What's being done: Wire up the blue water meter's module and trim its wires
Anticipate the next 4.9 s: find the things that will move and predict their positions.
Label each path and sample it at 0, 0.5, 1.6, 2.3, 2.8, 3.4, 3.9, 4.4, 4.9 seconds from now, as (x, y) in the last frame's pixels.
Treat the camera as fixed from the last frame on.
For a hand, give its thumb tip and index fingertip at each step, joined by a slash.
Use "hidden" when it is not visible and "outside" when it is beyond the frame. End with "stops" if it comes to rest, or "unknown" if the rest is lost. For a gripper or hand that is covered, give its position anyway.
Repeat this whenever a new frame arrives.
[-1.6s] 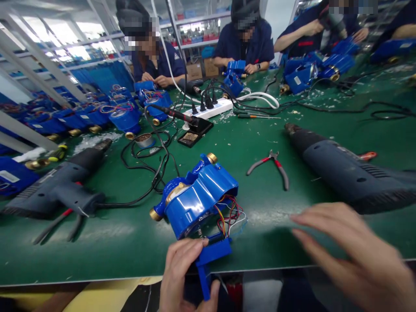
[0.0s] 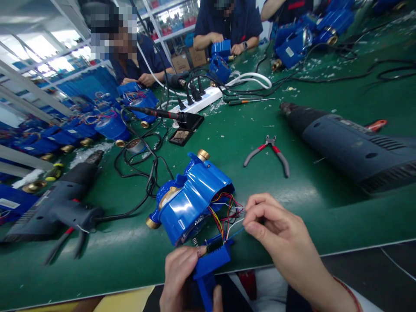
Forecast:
right hand: (245, 215)/(249, 226) (248, 223)/(243, 230) (254, 220)/(246, 213) (267, 208)/(265, 229) (245, 211)/(248, 221) (236, 229)/(227, 242) (262, 201)/(262, 213) (233, 229)/(228, 241) (257, 207)/(250, 216)

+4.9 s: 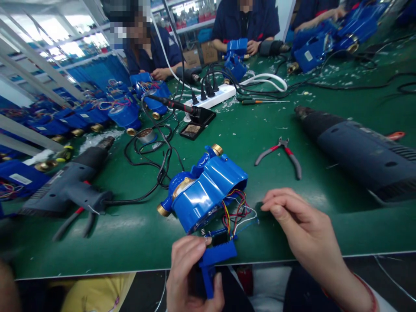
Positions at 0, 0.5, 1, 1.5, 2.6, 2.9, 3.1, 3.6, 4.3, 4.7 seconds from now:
blue plastic module cover with wires: (216, 255) (218, 252) (220, 254) (223, 255) (231, 257) (235, 258) (236, 258) (233, 259) (239, 261) (243, 273)
left hand: (212, 264)/(206, 245) (222, 276)/(213, 248) (241, 266)/(237, 260) (201, 243)/(206, 247) (217, 238)/(223, 247) (216, 237)/(226, 247) (218, 237)/(226, 247) (209, 236)/(219, 248) (225, 240)/(231, 248) (230, 239)/(234, 250)
right hand: (271, 204)/(263, 212) (253, 240)/(251, 251) (246, 238)/(244, 255) (236, 209)/(231, 222) (237, 227)/(235, 240) (238, 235)/(234, 243) (239, 235)/(238, 247) (239, 235)/(235, 247) (244, 233)/(239, 247) (247, 243)/(238, 250)

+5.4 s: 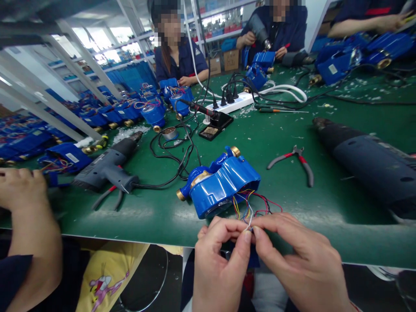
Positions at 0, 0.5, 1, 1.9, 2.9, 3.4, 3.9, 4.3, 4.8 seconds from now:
blue plastic module cover with wires: (253, 255) (254, 251) (256, 253) (258, 253) (257, 236) (259, 236) (256, 237) (251, 237) (235, 241)
left hand: (247, 230)/(254, 238) (246, 230)/(253, 237) (247, 234)/(257, 236) (250, 232)/(259, 237) (245, 224)/(249, 236) (250, 225)/(251, 233) (242, 227)/(245, 235) (236, 225)/(242, 234) (216, 216)/(219, 226)
right hand: (263, 225)/(252, 233) (265, 224)/(257, 230) (263, 233)/(253, 231) (269, 226)/(258, 233) (262, 209)/(262, 220) (261, 214)/(255, 222) (282, 184)/(273, 178) (278, 178)/(282, 180) (286, 181)/(283, 174)

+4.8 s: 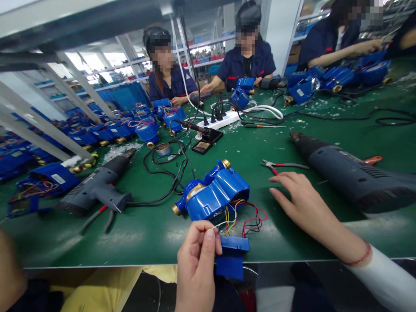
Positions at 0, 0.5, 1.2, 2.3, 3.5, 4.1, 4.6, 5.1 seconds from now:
blue plastic module cover with wires: (231, 249) (234, 251) (228, 247) (226, 249) (236, 255) (237, 259) (241, 258) (244, 257)
left hand: (212, 226)/(216, 237) (206, 226)/(205, 229) (228, 252)/(225, 237) (217, 242)/(212, 218) (221, 243)/(226, 241) (229, 243)/(236, 244) (229, 235)/(235, 248) (231, 234)/(238, 248)
right hand: (273, 188)/(270, 182) (255, 212)/(252, 229) (259, 227)/(257, 235) (251, 215)/(250, 214) (232, 218)/(222, 226) (241, 229)/(240, 239) (241, 227)/(246, 235) (241, 228)/(246, 241)

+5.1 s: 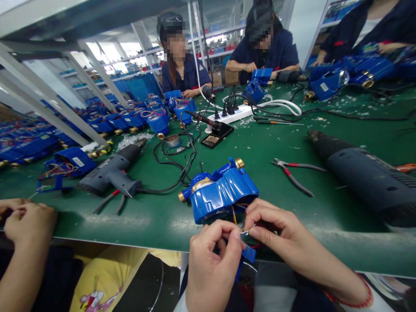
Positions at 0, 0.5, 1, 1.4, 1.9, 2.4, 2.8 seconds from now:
blue plastic module cover with wires: (247, 254) (247, 251) (245, 253) (244, 254) (236, 249) (248, 247) (250, 246)
red and grey handled wire cutters: (291, 170) (291, 170) (283, 173) (301, 181) (296, 192) (279, 195) (279, 195)
left hand: (235, 229)/(242, 244) (234, 231)/(238, 244) (230, 229)/(236, 238) (221, 232)/(230, 226) (223, 243)/(228, 229) (234, 231)/(240, 233) (237, 231)/(244, 231)
right hand: (247, 225)/(251, 238) (270, 197)/(263, 191) (281, 180)/(287, 167) (297, 189)/(293, 183) (290, 200)/(298, 188) (252, 226)/(245, 228) (257, 219)/(251, 227)

